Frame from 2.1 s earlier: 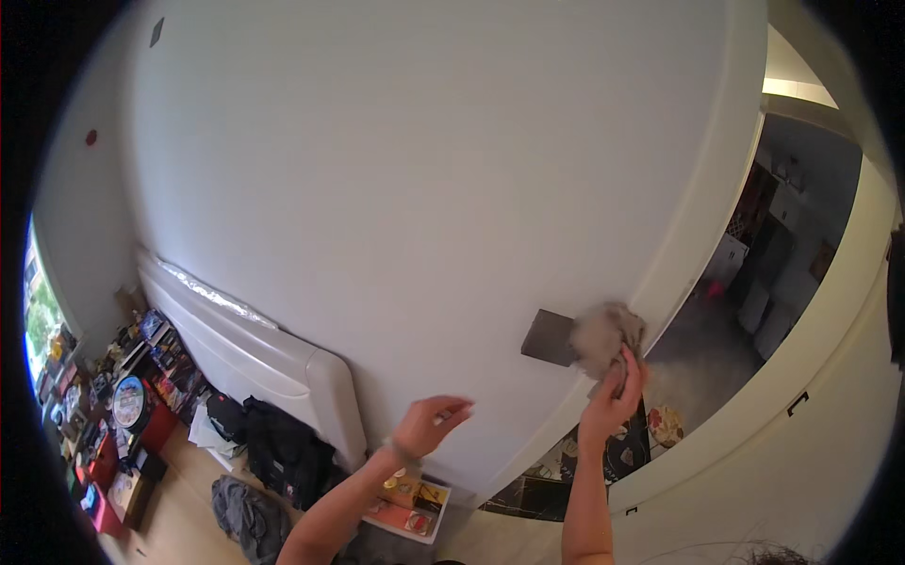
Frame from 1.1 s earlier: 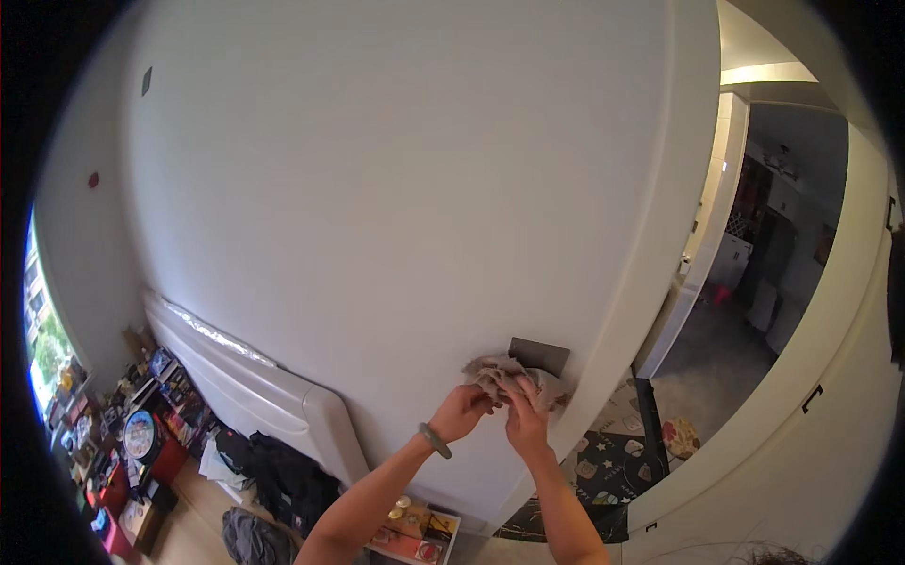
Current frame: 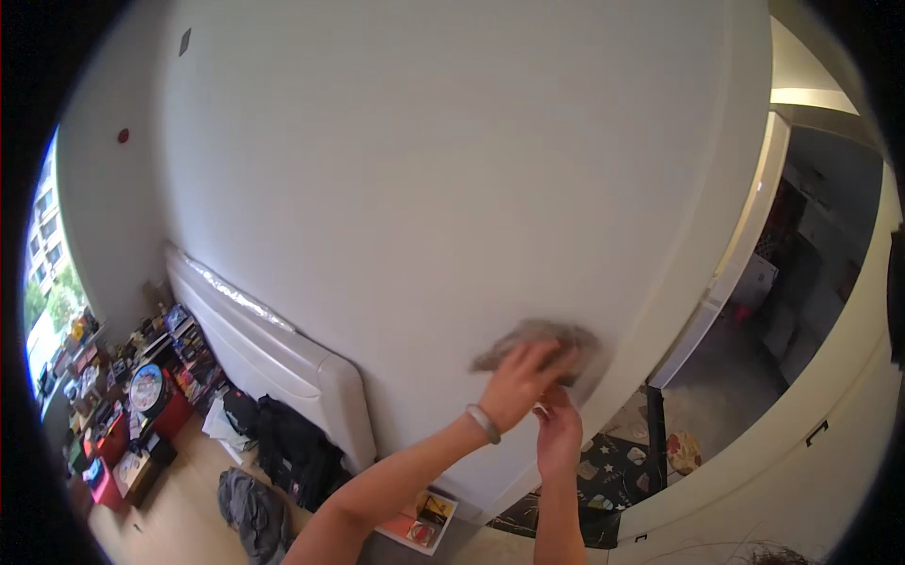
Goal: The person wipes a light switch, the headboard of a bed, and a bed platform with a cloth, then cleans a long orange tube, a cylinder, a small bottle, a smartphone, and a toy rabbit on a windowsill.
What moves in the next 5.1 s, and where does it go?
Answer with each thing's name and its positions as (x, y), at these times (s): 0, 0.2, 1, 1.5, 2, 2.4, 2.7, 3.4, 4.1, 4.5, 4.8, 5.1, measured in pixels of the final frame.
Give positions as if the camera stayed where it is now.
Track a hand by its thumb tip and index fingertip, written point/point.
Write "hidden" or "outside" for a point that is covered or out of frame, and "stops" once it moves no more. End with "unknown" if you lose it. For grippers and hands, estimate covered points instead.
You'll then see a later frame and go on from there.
gray-beige cleaning cloth: (542, 343) (542, 383) (404, 542) (343, 559) (312, 527) (360, 366) (325, 343) (283, 335) (360, 430) (336, 374) (355, 398) (361, 422)
left hand: (542, 379)/(573, 350) (533, 402)/(561, 379) (381, 537)/(382, 535) outside/(308, 561) outside outside outside outside outside outside outside outside
right hand: (563, 399)/(547, 381) (568, 407)/(559, 391) (413, 541)/(415, 533) (359, 513)/(354, 513) (328, 519)/(327, 511) (344, 390)/(350, 366) (331, 365)/(311, 343) (288, 356)/(277, 339) (363, 439)/(360, 430) (356, 381)/(348, 359) (368, 405)/(357, 393) (370, 430)/(359, 422)

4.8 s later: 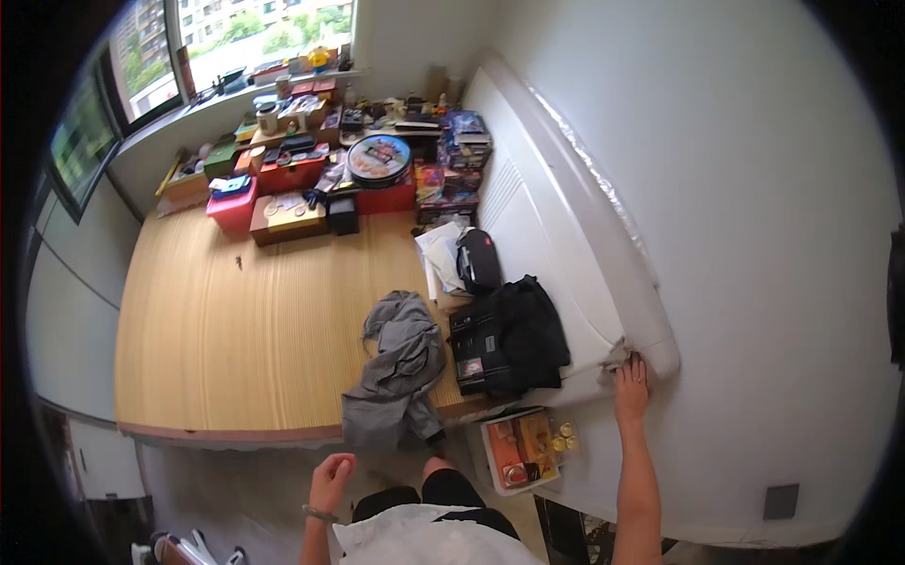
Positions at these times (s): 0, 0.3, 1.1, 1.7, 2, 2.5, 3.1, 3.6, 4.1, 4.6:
gray-beige cleaning cloth: (619, 362) (589, 373) (333, 442) (299, 452) (381, 345) (220, 370) (269, 310) (204, 413) (154, 322) (187, 249)
left hand: (345, 463)/(351, 459) (356, 475)/(360, 470) (350, 460)/(360, 452) (319, 505)/(303, 483) (279, 509)/(278, 501) (255, 492)/(261, 493) (183, 429)/(175, 420) (160, 391)/(149, 382) (170, 393)/(159, 384) (170, 392)/(163, 386)
right hand: (624, 378)/(626, 361) (589, 386)/(587, 371) (369, 470)/(353, 464) (296, 469)/(276, 451) (366, 352)/(373, 333) (226, 393)/(223, 380) (266, 324)/(269, 309) (210, 422)/(205, 415) (159, 341)/(156, 331) (184, 263)/(188, 252)

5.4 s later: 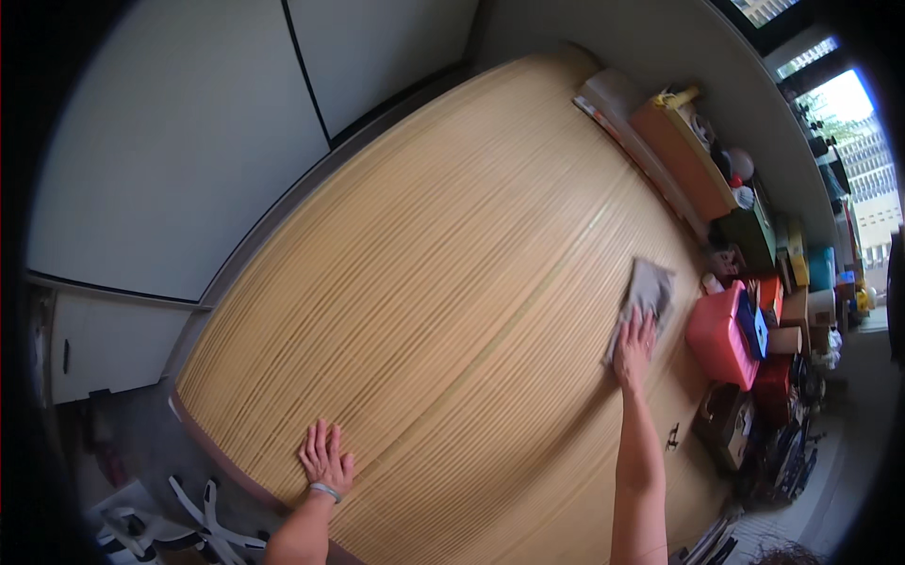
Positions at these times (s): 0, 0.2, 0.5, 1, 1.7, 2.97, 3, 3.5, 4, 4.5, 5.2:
gray-beige cleaning cloth: (645, 301) (635, 402) (481, 517) (453, 387) (340, 450) (322, 239) (322, 240) (317, 237) (313, 249) (413, 146) (569, 72)
left hand: (349, 457)/(333, 428) (344, 455)/(329, 426) (348, 451)/(333, 422) (360, 458)/(345, 426) (194, 384)/(191, 372) (204, 397)/(206, 391) (206, 398)/(208, 392) (203, 291)/(211, 286) (304, 298)/(314, 257) (413, 159)/(411, 143) (561, 85)/(572, 80)
right hand: (624, 325)/(637, 308) (612, 422)/(628, 405) (450, 550)/(462, 531) (426, 422)/(444, 397) (334, 480)/(338, 459) (290, 271)/(306, 246) (290, 271)/(307, 247) (285, 268)/(303, 244) (286, 291)/(303, 265) (402, 277)/(442, 278) (434, 280)/(468, 311)

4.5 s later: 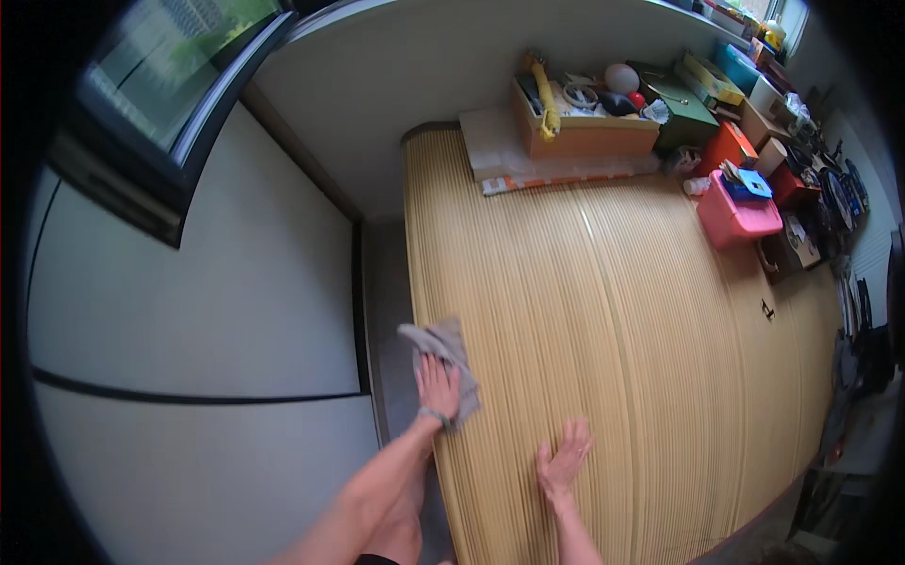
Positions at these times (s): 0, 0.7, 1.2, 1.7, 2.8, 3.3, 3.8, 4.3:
gray-beige cleaning cloth: (441, 360) (437, 156) (459, 228) (580, 317) (534, 228) (699, 385) (591, 241) (729, 427)
long orange tube with white tape: (571, 181) (571, 181) (571, 181) (571, 181) (590, 184) (586, 221) (573, 243) (595, 249)
left hand: (455, 371)/(435, 356) (446, 174)/(444, 158) (478, 252)/(465, 235) (573, 327)/(584, 319) (517, 213)/(519, 208) (480, 239)/(488, 240) (454, 247)/(464, 250) (502, 254)/(504, 258)
right hand: (546, 445)/(567, 421) (562, 424)/(596, 415) (552, 419)/(586, 408) (577, 379)/(596, 377) (500, 236)/(515, 228) (673, 392)/(684, 396) (559, 218)/(563, 206) (708, 440)/(718, 441)

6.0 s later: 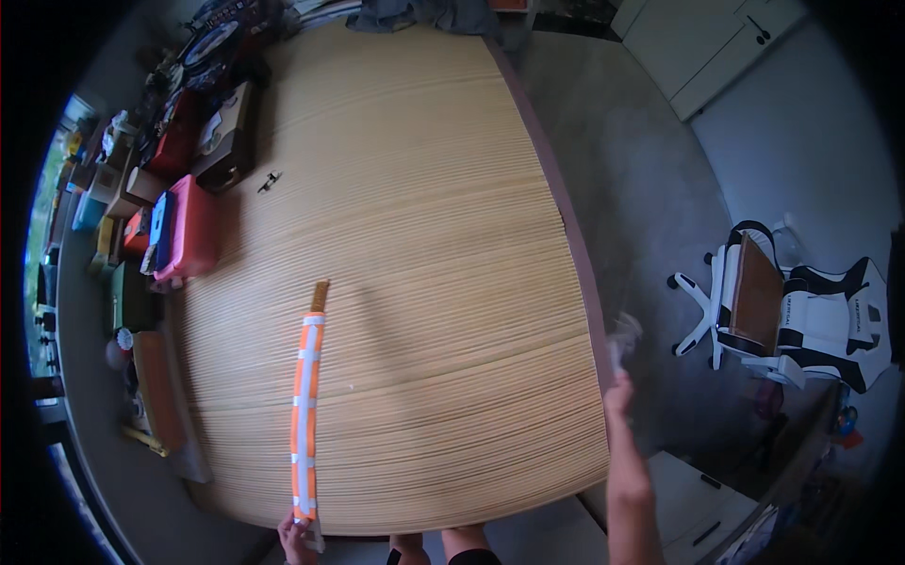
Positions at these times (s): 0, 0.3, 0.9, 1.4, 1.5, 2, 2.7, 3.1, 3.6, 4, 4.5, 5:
gray-beige cleaning cloth: (622, 343) (427, 377) (480, 301) (541, 372) (432, 366) (571, 301) (445, 464) (182, 549) outside hidden hidden hidden
long orange tube with white tape: (305, 404) (266, 410) (254, 431) (321, 418) (311, 428) (323, 431) (329, 414) (174, 456) (136, 470) hidden hidden hidden
left hand: (296, 521)/(295, 507) (286, 537)/(285, 518) (275, 554)/(274, 539) (309, 551)/(313, 533) (300, 556)/(306, 539) (311, 552)/(308, 530) (308, 553)/(323, 525) outside outside outside outside outside
right hand: (616, 377)/(616, 370) (478, 424)/(472, 411) (487, 342)/(488, 332) (535, 410)/(534, 408) (434, 415)/(433, 415) (562, 334)/(561, 337) (463, 478)/(443, 465) (172, 548)/(164, 521) unknown

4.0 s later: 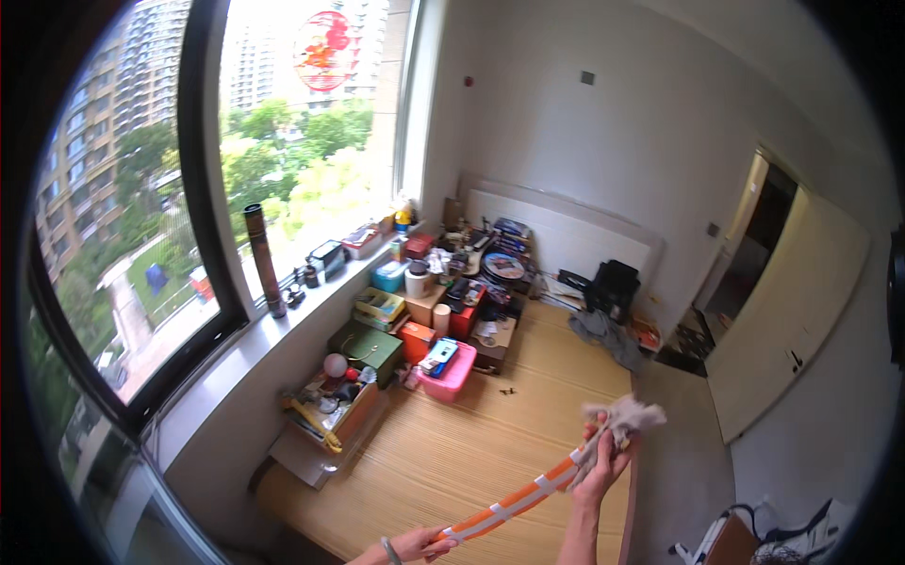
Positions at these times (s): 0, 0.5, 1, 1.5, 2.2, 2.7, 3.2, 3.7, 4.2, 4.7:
gray-beige cleaning cloth: (618, 428) (597, 446) (629, 480) (611, 500) (547, 511) (568, 507) (599, 482) (549, 537) (465, 512) (268, 357)
long orange tube with white tape: (534, 493) (535, 510) (525, 511) (548, 502) (580, 494) (592, 476) (577, 498) (405, 493) (385, 457) (369, 453)
left hand: (451, 545)/(448, 549) outside (456, 538)/(445, 517) (465, 557)/(455, 547) (486, 552)/(487, 540) (496, 557)/(504, 544) (491, 560)/(498, 555) (383, 530)/(377, 530) (362, 498)/(360, 487) (263, 389)/(252, 365)
right hand: (606, 434)/(623, 420) (621, 448)/(596, 444) (640, 473)/(637, 458) (655, 491)/(638, 466) (581, 511)/(567, 495) (577, 500)/(562, 489) (614, 476)/(600, 468) (574, 525)/(568, 515) (456, 487)/(456, 483) (285, 366)/(284, 363)

